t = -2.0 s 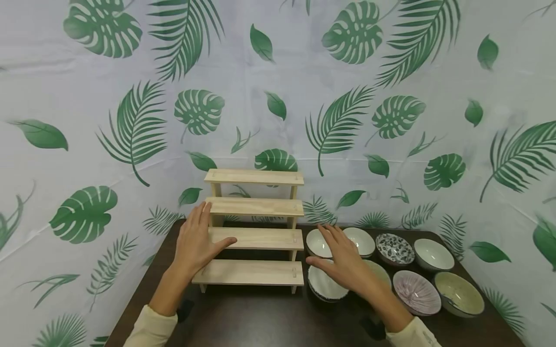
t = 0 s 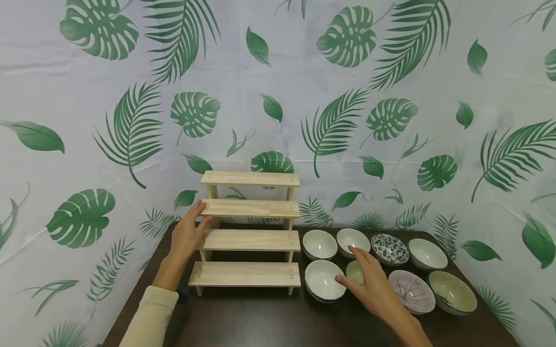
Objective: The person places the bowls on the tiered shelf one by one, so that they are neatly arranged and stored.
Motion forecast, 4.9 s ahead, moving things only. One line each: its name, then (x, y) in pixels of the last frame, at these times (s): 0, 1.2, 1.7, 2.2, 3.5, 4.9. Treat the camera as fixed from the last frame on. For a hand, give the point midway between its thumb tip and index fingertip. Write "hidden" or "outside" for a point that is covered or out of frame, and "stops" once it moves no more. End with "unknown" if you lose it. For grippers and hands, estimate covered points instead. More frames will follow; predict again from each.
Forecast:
right hand: (344, 260) (376, 268) (391, 272) (405, 274) (448, 283) (454, 286)

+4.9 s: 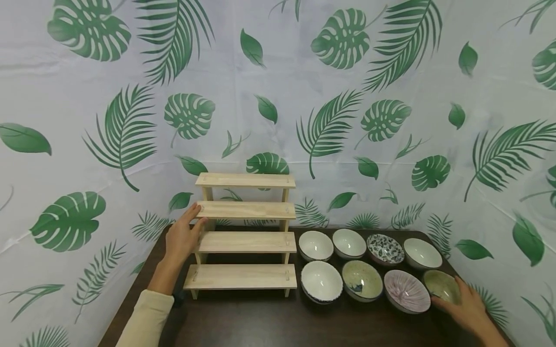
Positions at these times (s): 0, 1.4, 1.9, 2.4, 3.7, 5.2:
olive-green bowl with dark rim and blue motif: (446, 290) (457, 290) (443, 277) (429, 272) (402, 267) (339, 252)
right hand: (449, 285) (457, 286) (443, 271) (430, 266) (398, 259) (337, 246)

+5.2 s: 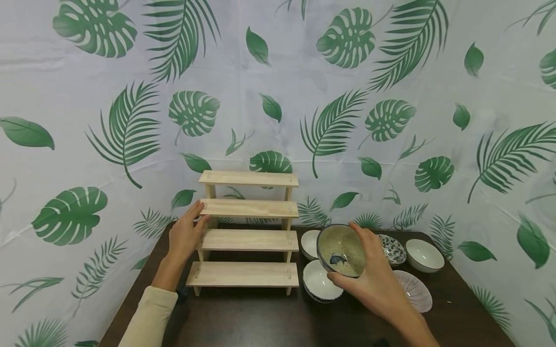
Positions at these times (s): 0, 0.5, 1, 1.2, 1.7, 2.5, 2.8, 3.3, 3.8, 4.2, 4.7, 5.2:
olive-green bowl with dark rim and blue motif: (342, 252) (322, 246) (308, 235) (302, 229) (291, 219) (280, 201) (275, 194) (269, 187) (263, 181) (259, 179) (249, 176) (240, 172)
right hand: (339, 245) (320, 241) (307, 230) (301, 225) (292, 214) (282, 195) (277, 189) (271, 182) (265, 177) (261, 173) (251, 171) (242, 166)

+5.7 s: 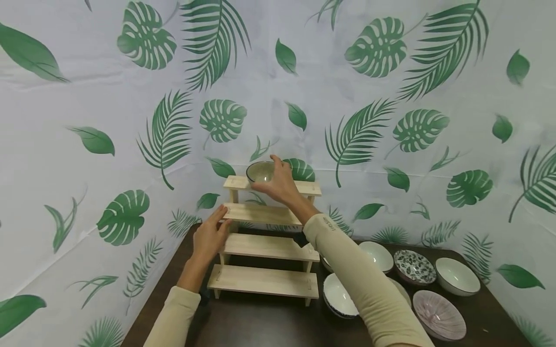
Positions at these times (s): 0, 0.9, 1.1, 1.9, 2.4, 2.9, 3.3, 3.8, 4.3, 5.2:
olive-green bowl with dark rim and blue motif: (262, 174) (256, 171) (253, 170) (250, 171) (247, 170) stops
right hand: (264, 168) (259, 165) (257, 164) (254, 165) (251, 165) (247, 166) (246, 166) (252, 168) (258, 175) (271, 192)

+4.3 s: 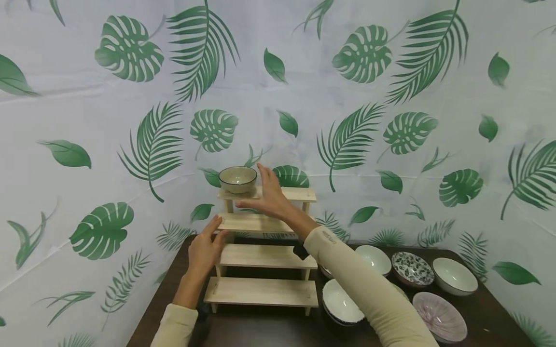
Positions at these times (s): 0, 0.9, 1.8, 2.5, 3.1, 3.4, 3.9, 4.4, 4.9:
right hand: (251, 183) (264, 199) (275, 222) (292, 228) (312, 232) (320, 234) (335, 238) (349, 246) (366, 254)

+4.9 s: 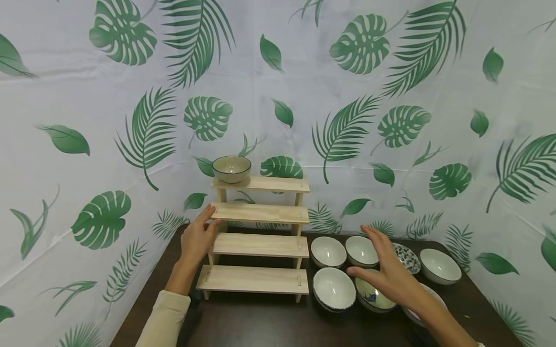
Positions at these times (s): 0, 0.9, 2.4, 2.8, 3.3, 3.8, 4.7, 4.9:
right hand: (357, 245) (380, 257) (423, 265) (437, 260) stops

